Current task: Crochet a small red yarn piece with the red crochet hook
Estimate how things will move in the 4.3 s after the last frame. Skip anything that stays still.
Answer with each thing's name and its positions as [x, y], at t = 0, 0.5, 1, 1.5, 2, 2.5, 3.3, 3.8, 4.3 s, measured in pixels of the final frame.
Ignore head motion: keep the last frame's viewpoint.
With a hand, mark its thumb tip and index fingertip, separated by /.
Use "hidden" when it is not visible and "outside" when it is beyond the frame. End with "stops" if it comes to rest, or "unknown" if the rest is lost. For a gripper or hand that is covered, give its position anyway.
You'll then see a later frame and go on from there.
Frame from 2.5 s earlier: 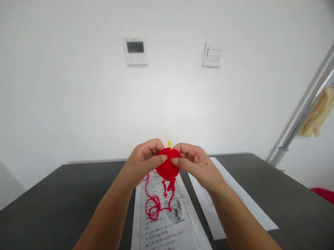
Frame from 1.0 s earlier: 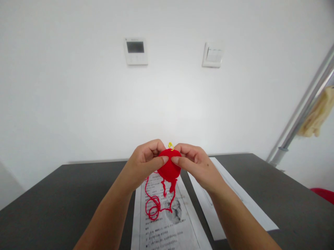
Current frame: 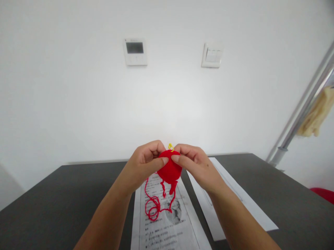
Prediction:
red crocheted piece with yellow stitch marker: [170, 166] [171, 167] [169, 162] [168, 164] [166, 176] [169, 184] [167, 177] [170, 178] [170, 178]
left hand: [172, 160]/[164, 161] [171, 160]/[165, 162] [168, 145]/[161, 158] [168, 149]/[169, 155] [167, 168]/[166, 165] [169, 175]/[168, 170] [167, 173]/[166, 169] [173, 178]/[173, 177] [171, 178]/[169, 175]
right hand: [170, 157]/[174, 165] [172, 157]/[175, 166] [170, 150]/[173, 161] [170, 155]/[169, 161] [163, 174]/[163, 168] [166, 179]/[166, 173] [166, 178]/[165, 174] [169, 175]/[168, 171] unknown

